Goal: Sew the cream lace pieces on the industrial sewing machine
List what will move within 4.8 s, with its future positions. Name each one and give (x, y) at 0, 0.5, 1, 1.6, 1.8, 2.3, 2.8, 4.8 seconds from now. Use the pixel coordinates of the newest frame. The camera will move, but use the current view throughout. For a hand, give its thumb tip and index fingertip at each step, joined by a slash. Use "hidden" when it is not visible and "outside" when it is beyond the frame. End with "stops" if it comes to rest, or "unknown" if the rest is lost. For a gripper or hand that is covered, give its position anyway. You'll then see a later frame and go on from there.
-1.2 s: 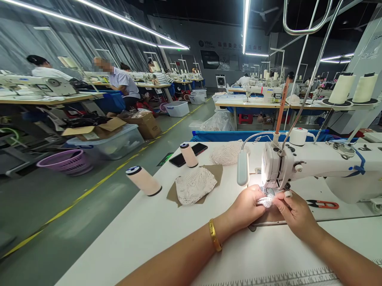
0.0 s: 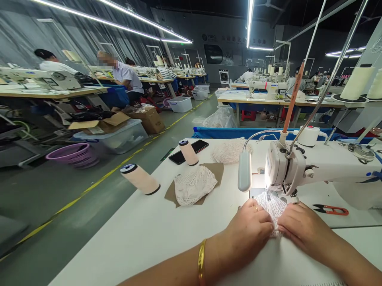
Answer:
cream lace piece: (273, 208) (274, 201) (273, 198) (270, 203) (267, 199) (268, 196) (264, 189) (276, 223)
left hand: (270, 228)/(273, 235) (268, 212)/(271, 218) (273, 201)/(272, 215) (263, 224)/(265, 230) (261, 217)/(260, 224) (261, 217)/(262, 223) unknown
right hand: (280, 225)/(283, 234) (280, 217)/(282, 221) (281, 205)/(273, 206) (285, 220)/(275, 225) (287, 216)/(274, 216) (286, 214)/(272, 214) (282, 208)/(272, 204) (288, 214)/(278, 222)

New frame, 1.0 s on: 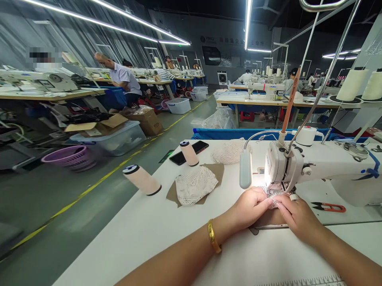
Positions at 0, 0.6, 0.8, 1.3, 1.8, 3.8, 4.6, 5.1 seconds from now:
cream lace piece: (272, 196) (269, 201) (267, 198) (267, 194) (263, 188) (276, 220) (272, 202) (270, 196)
left hand: (272, 199)/(271, 212) (264, 221)/(265, 227) (261, 215)/(260, 222) (261, 215)/(263, 221) unknown
right hand: (280, 203)/(272, 204) (284, 217)/(274, 222) (286, 213)/(274, 214) (285, 211)/(272, 212) (282, 205)/(272, 203) (287, 212)/(278, 219) (284, 222)/(275, 229) (285, 215)/(273, 220)

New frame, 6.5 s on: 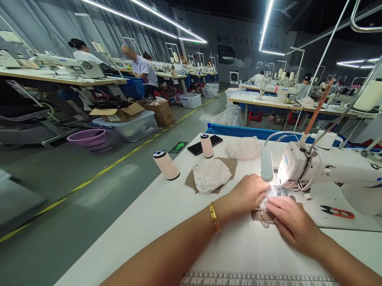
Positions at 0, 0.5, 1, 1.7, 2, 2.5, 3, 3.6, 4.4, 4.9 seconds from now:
cream lace piece: (269, 194) (264, 230) (270, 225) (271, 224) (271, 226) (275, 227) (274, 224) (276, 224) (274, 210) (275, 208)
left hand: (266, 194)/(265, 199) (262, 205)/(263, 205) (276, 209)/(275, 207) (286, 207)/(284, 218) (283, 209)/(285, 218) (284, 208)/(284, 214) (275, 204)/(274, 203) (275, 206)/(273, 216) (275, 198)/(276, 206) (275, 198)/(275, 206)
right hand: (280, 218)/(268, 206) (283, 216)/(278, 222) (284, 209)/(281, 203) (286, 207)/(285, 211) (286, 208)/(286, 213) (286, 207)/(287, 214) (285, 204)/(286, 210) (287, 205)/(281, 211) (289, 202)/(283, 206) (289, 202)/(281, 200)

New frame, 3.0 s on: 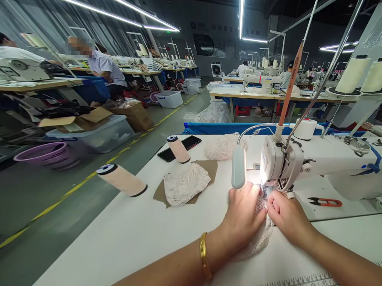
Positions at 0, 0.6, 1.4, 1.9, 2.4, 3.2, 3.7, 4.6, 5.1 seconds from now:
cream lace piece: (260, 229) (262, 229) (261, 213) (261, 210) (261, 200) (262, 197) (262, 196) (257, 192) (257, 190)
left hand: (261, 206)/(260, 205) (261, 209)/(259, 219) (260, 200)/(262, 208) (260, 200)/(261, 207) (261, 212)/(259, 225) (263, 202)/(260, 204) (264, 203)/(261, 209) (260, 210)/(262, 218) (260, 210)/(262, 215)
right hand: (272, 204)/(273, 210) (274, 205)/(269, 212) (276, 202)/(271, 206) (276, 202)/(268, 200) (274, 208)/(269, 214) (271, 196)/(271, 206) (271, 203)/(271, 213) (276, 207)/(267, 210) (275, 206)/(266, 208)

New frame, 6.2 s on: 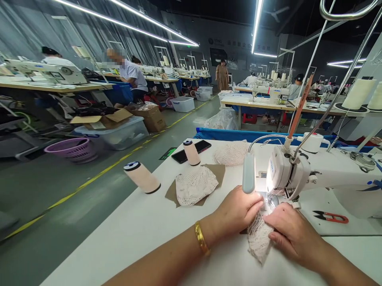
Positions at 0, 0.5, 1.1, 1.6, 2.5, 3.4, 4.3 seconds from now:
cream lace piece: (260, 232) (270, 213) (272, 210) (271, 204) (263, 177) (237, 152) (230, 154)
left hand: (261, 203)/(254, 213) (268, 220)/(267, 229) (267, 218)/(270, 223) (265, 213)/(266, 219) (270, 188)/(266, 188) (244, 137)/(242, 138) (205, 201)/(202, 199)
right hand: (272, 232)/(266, 227) (282, 221)/(275, 225) (280, 220)/(272, 221) (280, 218)/(271, 219) (281, 211)/(272, 209) (276, 216)/(268, 218) (276, 221)/(269, 218)

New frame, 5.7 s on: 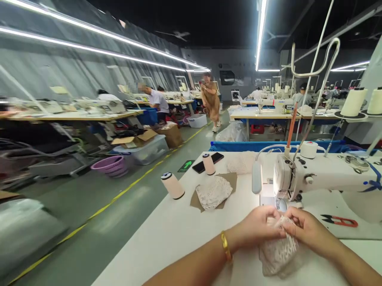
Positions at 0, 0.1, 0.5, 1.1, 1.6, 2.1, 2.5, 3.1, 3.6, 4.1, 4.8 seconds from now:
cream lace piece: (279, 245) (276, 244) (280, 247) (280, 249) (280, 251) (280, 251) (280, 252) (288, 268) (289, 251) (289, 248) (289, 240)
left hand: (290, 241)/(280, 229) (286, 230)/(274, 227) (284, 224)/(270, 228) (283, 225)/(277, 229) (280, 230)/(278, 232) (278, 230)/(282, 228) (279, 225)/(282, 232) (284, 232)/(277, 239) (275, 221)/(275, 231) (278, 221)/(278, 229) (277, 219)/(277, 225)
right hand: (282, 225)/(286, 231) (282, 222)/(287, 228) (282, 223)/(287, 228) (286, 223)/(288, 231) (288, 225)/(290, 234) (290, 229)/(291, 237) (290, 232)/(285, 230) (287, 225)/(290, 236) (289, 215)/(286, 217) (289, 218)/(284, 225) (290, 211)/(282, 214)

